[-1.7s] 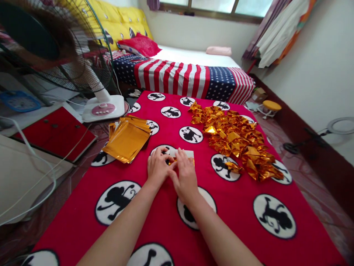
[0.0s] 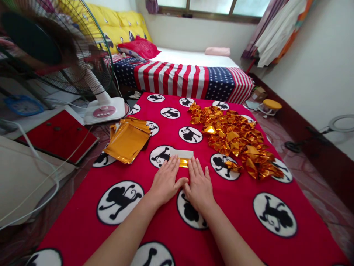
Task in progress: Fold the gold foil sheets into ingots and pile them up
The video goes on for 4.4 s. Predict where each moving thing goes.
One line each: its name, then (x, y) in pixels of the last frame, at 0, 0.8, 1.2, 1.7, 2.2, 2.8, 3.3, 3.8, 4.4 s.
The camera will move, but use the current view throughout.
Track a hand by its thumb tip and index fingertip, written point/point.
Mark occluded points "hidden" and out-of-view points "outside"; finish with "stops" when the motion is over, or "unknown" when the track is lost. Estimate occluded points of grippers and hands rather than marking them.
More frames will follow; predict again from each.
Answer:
gold foil sheet with white back: (182, 159) (181, 159) (180, 164) (191, 151) (186, 160) (188, 163) (185, 161) (182, 171) (182, 163)
left hand: (187, 179)/(182, 160) (173, 169)/(170, 151) (171, 170)/(171, 153) (166, 165)/(165, 152) (178, 167)/(177, 151) (173, 170)/(180, 155) (183, 177)/(187, 162) (169, 177)/(180, 174) (174, 171)/(183, 167)
right hand: (185, 178)/(189, 161) (193, 152)/(191, 148) (186, 161)/(189, 157) (194, 160)/(199, 163) (186, 173)/(188, 179) (206, 166)/(196, 147) (194, 168)/(188, 166) (195, 178)/(186, 176) (194, 172)/(188, 168)

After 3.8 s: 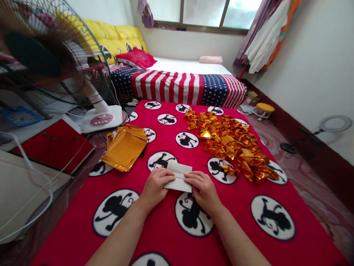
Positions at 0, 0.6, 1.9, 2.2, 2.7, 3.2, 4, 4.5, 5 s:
gold foil sheet with white back: (179, 177) (179, 168) (178, 165) stops
left hand: (166, 184)/(177, 180) (171, 178)/(180, 173) (171, 167)/(171, 168) (170, 166)/(170, 166) (168, 164)/(169, 167) (168, 164)/(169, 166) (168, 165)/(168, 166) (169, 165)/(171, 165) (172, 166)/(170, 164)
right hand: (192, 184)/(183, 182) (191, 177)/(185, 174) (191, 167)/(190, 170) (191, 167)/(191, 171) (192, 166)/(192, 170) (192, 165)/(192, 170) (191, 166)/(192, 169) (191, 166)/(187, 166) (186, 168)/(188, 167)

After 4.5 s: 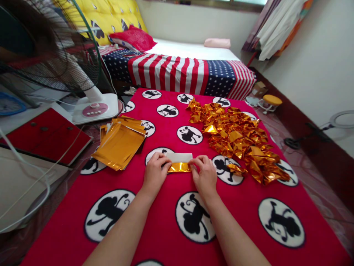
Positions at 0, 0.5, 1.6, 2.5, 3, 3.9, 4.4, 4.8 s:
left hand: (169, 162)/(172, 163) (173, 164)/(171, 161) (177, 167)/(175, 164) (171, 168)/(174, 163) (171, 168)/(174, 163) (172, 166)/(175, 160) (196, 184)/(198, 164) (184, 185)/(182, 163)
right hand: (193, 165)/(190, 165) (188, 166)/(190, 165) (189, 166)/(190, 165) (194, 169)/(190, 164) (184, 171)/(183, 157) (177, 185)/(188, 164) (181, 184)/(186, 163) (181, 182)/(188, 163)

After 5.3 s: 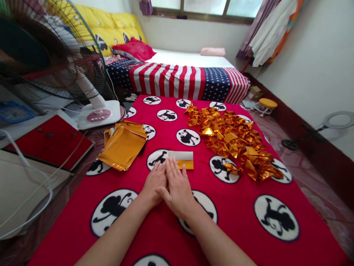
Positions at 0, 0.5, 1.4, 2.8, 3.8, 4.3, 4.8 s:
gold foil sheet with white back: (181, 160) (180, 160) (181, 158) (181, 159) (179, 165) (179, 170) (179, 169)
left hand: (175, 179)/(177, 164) (179, 176)/(178, 162) (176, 178)/(178, 162) (166, 164)/(162, 153) (170, 169)/(170, 158) (168, 169)/(169, 171) (168, 169)/(169, 168)
right hand: (159, 184)/(168, 161) (180, 182)/(187, 163) (166, 179)/(172, 157) (185, 178)/(192, 159) (190, 177)/(187, 176) (195, 182)/(187, 181) (195, 182)/(187, 180)

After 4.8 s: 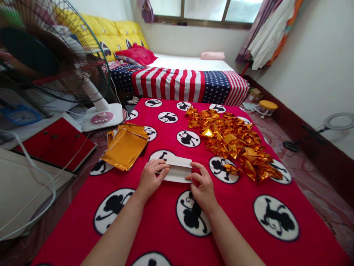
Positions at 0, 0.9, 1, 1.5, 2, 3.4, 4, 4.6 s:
gold foil sheet with white back: (179, 169) (179, 169) (179, 169) (178, 163) (187, 150) (182, 168) (186, 162) (180, 177)
left hand: (168, 169)/(170, 168) (168, 169)/(171, 169) (168, 169)/(170, 168) (165, 166)/(167, 158) (169, 168)/(171, 167) (177, 169)/(178, 167) (180, 171)/(177, 157) (173, 168)/(173, 157)
right hand: (195, 182)/(187, 180) (195, 182)/(186, 180) (195, 183)/(186, 179) (192, 177)/(186, 171) (191, 176)/(195, 158) (189, 172)/(195, 161) (189, 170)/(191, 164) (190, 167)/(189, 156)

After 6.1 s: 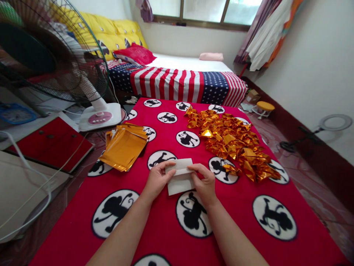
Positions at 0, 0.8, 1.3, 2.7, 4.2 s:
gold foil sheet with white back: (180, 176) (180, 174) (179, 169) stops
left hand: (176, 170)/(175, 164) (172, 172)/(176, 174) (173, 181)/(176, 175) (170, 171)/(175, 172) (170, 178)/(181, 176)
right hand: (194, 171)/(188, 168) (198, 180)/(188, 175) (191, 174)/(189, 177) (190, 168)/(191, 161) (194, 175)/(191, 171)

